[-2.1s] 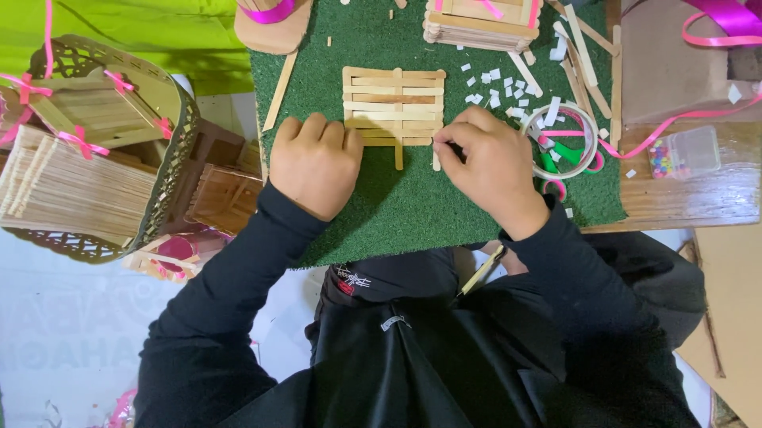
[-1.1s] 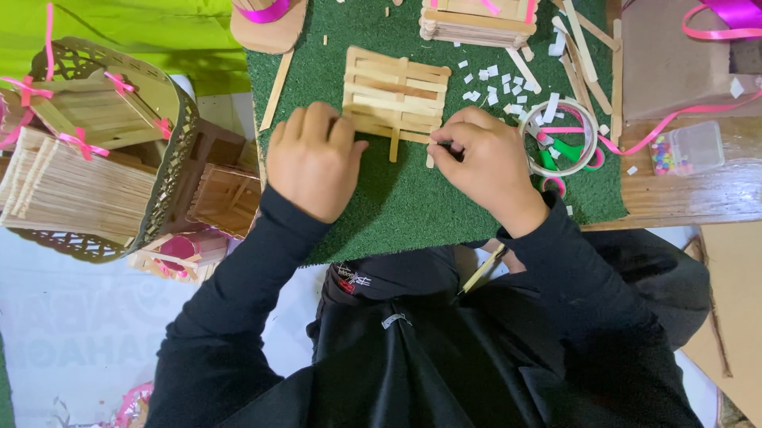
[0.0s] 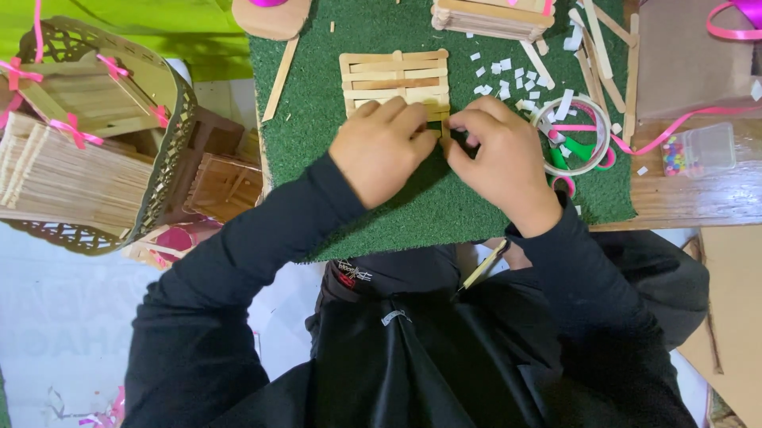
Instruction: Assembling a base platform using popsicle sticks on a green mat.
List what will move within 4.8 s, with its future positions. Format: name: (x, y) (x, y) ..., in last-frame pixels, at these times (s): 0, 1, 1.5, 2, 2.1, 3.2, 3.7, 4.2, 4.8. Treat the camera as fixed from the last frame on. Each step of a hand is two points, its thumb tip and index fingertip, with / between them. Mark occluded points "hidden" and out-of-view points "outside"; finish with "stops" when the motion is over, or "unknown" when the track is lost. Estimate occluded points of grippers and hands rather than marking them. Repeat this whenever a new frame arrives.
wooden popsicle stick: hidden hidden hidden hidden hidden (436, 116) (438, 118) (439, 125) (416, 131)
left hand: (432, 140)/(423, 140) (429, 129)/(426, 129) (430, 125)/(421, 127) (423, 126)/(417, 130) (420, 125)/(414, 131) (430, 126)/(421, 128) (435, 127)/(427, 133) (435, 128)/(426, 138) (434, 120)/(425, 132)
right hand: (450, 143)/(454, 126) (446, 145)/(452, 126) (451, 146)/(453, 132) (454, 140)/(448, 138) (457, 131)/(453, 138) (461, 128)/(460, 126) (455, 126)/(457, 118) stops

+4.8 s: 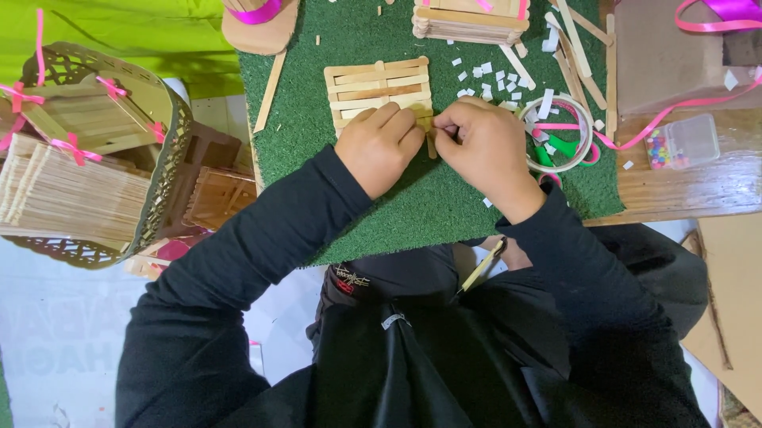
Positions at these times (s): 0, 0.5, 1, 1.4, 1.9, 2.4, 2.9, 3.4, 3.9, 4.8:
wooden popsicle stick: (401, 135) (382, 141) (384, 138) (384, 136) (382, 133) (379, 133) (379, 140) stops
left hand: (419, 124)/(410, 136) (330, 146)/(329, 130) (336, 143)/(335, 131) (336, 133)/(334, 133) (335, 135)/(334, 128) (353, 156)/(339, 111) (350, 160)/(341, 116) (349, 155)/(341, 122) (342, 139)/(340, 139) (331, 136)/(332, 135)
right hand: (438, 130)/(439, 125) (433, 134)/(430, 127) (435, 132)/(429, 129) (434, 131)/(429, 130) (432, 126)/(429, 114) (425, 137)/(423, 116) (425, 139)/(423, 128) (426, 131)/(425, 132) (427, 130)/(430, 139) (435, 128)/(429, 125)

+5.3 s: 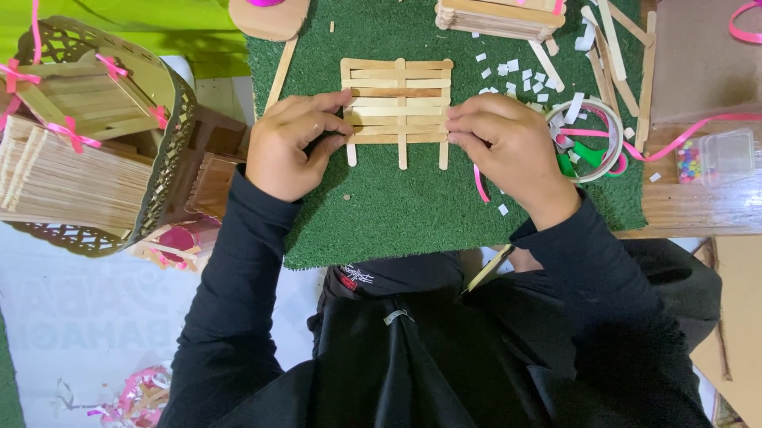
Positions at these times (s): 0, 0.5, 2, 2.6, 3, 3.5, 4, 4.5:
left hand: (345, 131)/(348, 133) (348, 131)/(347, 134) (364, 156)/(350, 135) (358, 156)/(350, 134) (343, 137)/(338, 129) (341, 134)/(338, 134) (343, 137)/(340, 138) (348, 136)/(338, 139)
right hand: (453, 129)/(449, 128) (453, 130)/(447, 129) (434, 154)/(444, 125) (438, 154)/(446, 127) (455, 139)/(454, 131) (458, 134)/(457, 131) (456, 135)/(457, 130) (446, 140)/(451, 134)

